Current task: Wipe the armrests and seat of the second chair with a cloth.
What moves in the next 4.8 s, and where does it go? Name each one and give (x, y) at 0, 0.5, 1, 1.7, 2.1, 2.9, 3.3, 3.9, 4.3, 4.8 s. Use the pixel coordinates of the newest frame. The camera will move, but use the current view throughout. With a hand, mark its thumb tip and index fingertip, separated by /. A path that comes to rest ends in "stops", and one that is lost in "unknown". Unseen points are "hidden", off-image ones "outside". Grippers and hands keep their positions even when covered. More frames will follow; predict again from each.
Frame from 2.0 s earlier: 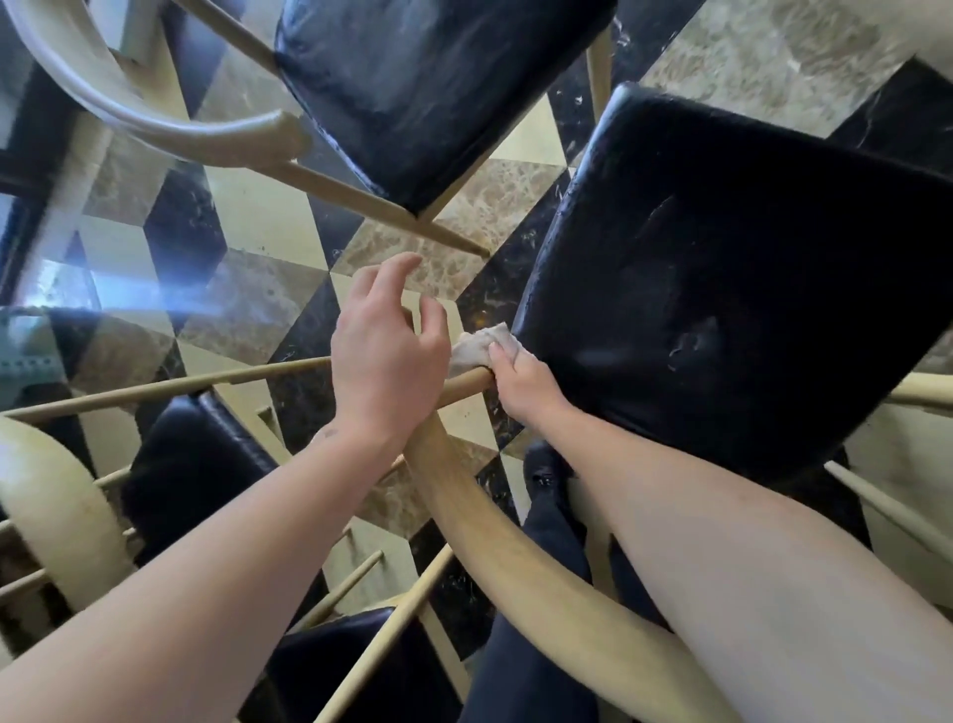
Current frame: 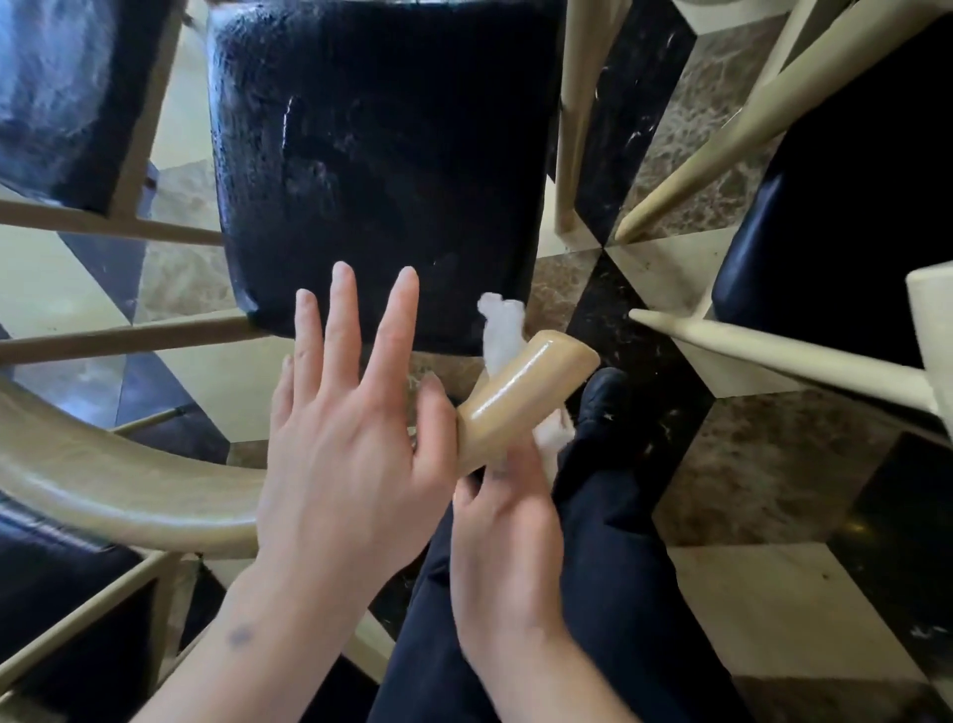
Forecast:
small white cloth: hidden hidden (529, 280) (218, 13) (200, 64) outside (242, 184) (315, 339) outside (337, 275)
left hand: (427, 386)/(403, 270) (428, 380)/(412, 273) (281, 286)/(305, 220) (252, 195)/(256, 144) (255, 185)/(267, 154) (199, 93)/(233, 119) (147, 41)/(194, 61) (184, 160)/(227, 86) (197, 165)/(227, 91) (235, 174)/(248, 102)

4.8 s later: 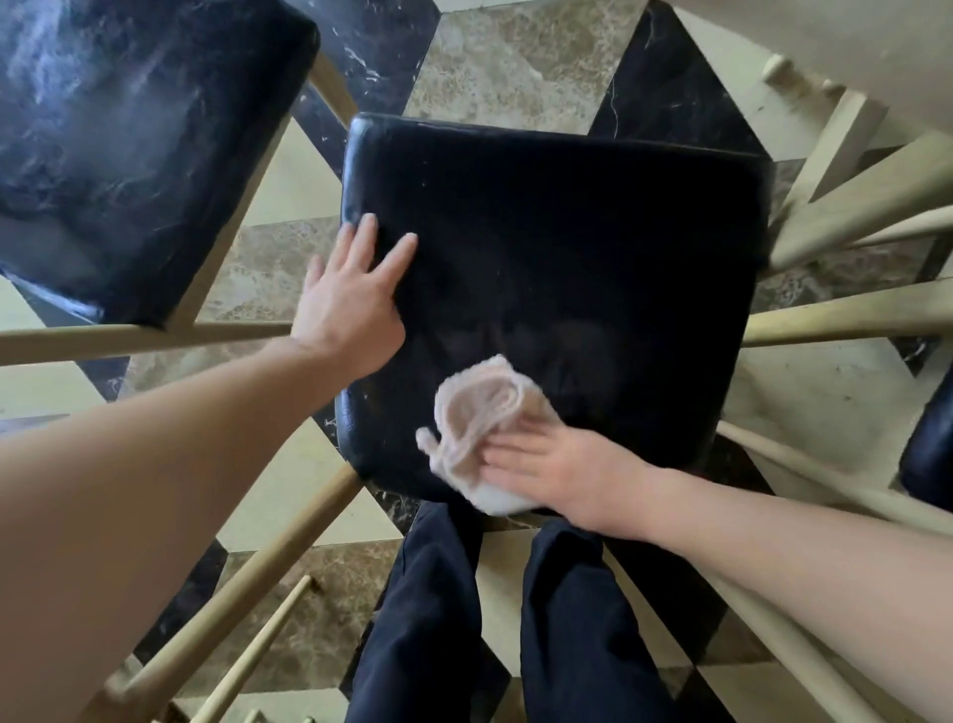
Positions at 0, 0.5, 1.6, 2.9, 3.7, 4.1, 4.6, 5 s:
small white cloth: (488, 429) (626, 205) (684, 254) (475, 141) (554, 309) (585, 176) (496, 361) (510, 318)
left hand: (377, 309)/(403, 229) (437, 356)/(476, 277) (483, 430)/(466, 287) (332, 244)/(337, 197) (426, 268)/(422, 218) (426, 284)/(420, 226) (410, 314)/(422, 231) (434, 316)/(436, 204)
right hand: (536, 483)/(488, 465) (703, 260)/(629, 236) (767, 318)/(701, 274) (455, 210)/(437, 132) (590, 332)/(542, 318) (567, 246)/(553, 177) (508, 418)/(467, 369) (489, 272)/(466, 264)

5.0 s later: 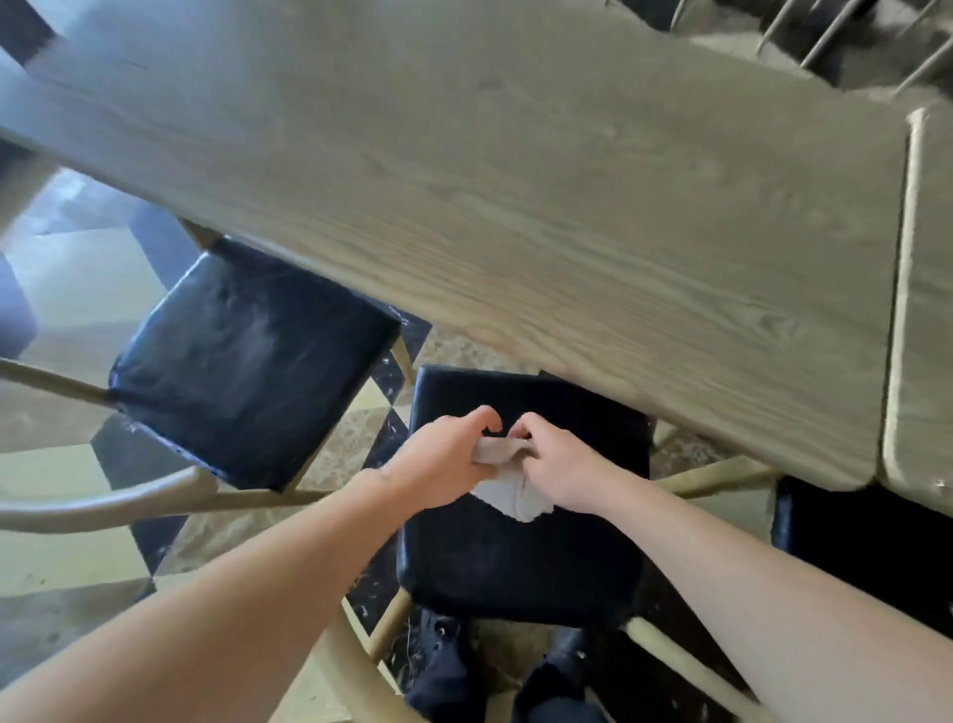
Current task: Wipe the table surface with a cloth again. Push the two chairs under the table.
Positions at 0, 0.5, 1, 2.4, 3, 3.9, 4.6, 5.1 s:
small white cloth: (511, 477) (465, 396) (492, 222) (429, 247) stops
wooden chair with black seat: (238, 373) (238, 373) (238, 373) (238, 373) (282, 382) (278, 388) (299, 344) (291, 334)
left hand: (498, 470)/(497, 431) (429, 397)/(396, 365) (360, 160)/(386, 125) outside outside outside (16, 279)/(7, 268) (48, 259)/(47, 256)
right hand: (519, 455)/(512, 452) (500, 389)/(496, 388) (475, 152)/(446, 100) (0, 278)/(136, 164) (4, 476)/(74, 512) (115, 475)/(158, 494) (216, 375)/(263, 402) (258, 342)/(288, 363)

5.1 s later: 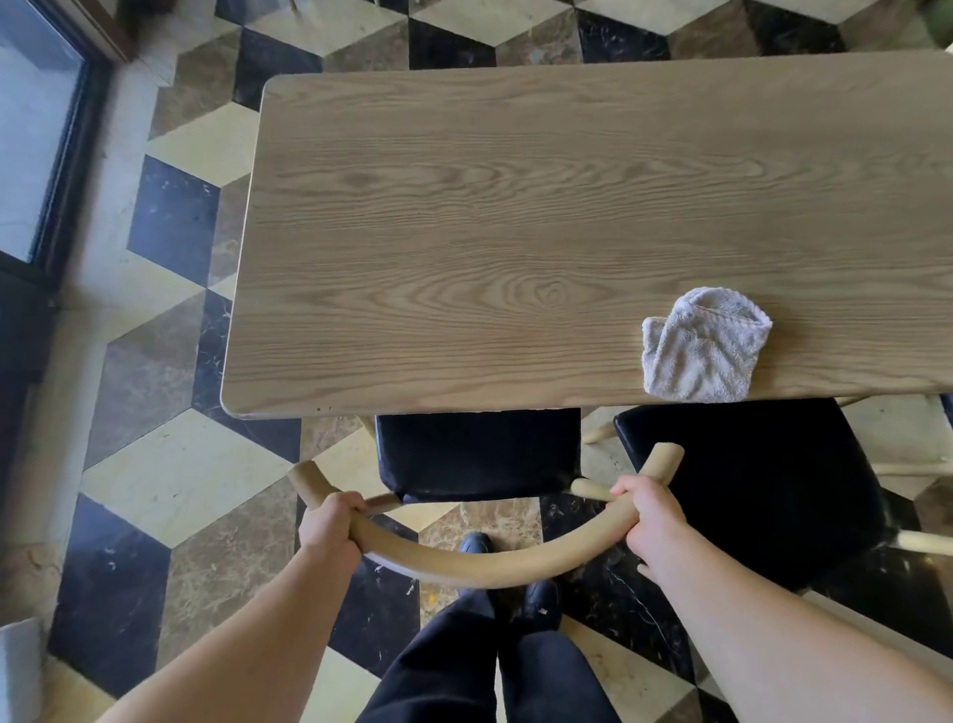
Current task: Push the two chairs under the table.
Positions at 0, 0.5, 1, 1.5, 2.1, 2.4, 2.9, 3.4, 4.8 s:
wooden chair with black seat: (767, 495) (767, 495) (767, 495) (780, 511) (761, 496) (752, 490) (748, 481) (721, 466) (714, 445)
wooden chair with black seat: (476, 444) (479, 444) (499, 443) stops
left hand: (363, 507)/(349, 503) (382, 492)/(351, 515) (682, 589)/(618, 594) (897, 663)/(808, 661) (871, 678)/(808, 692) (865, 645)/(831, 657) (832, 618)/(807, 612) (759, 535)/(725, 525) (737, 481)/(705, 490)
right hand: (611, 489)/(624, 490) (633, 482)/(641, 483) (849, 539)/(826, 532) outside outside outside outside outside outside

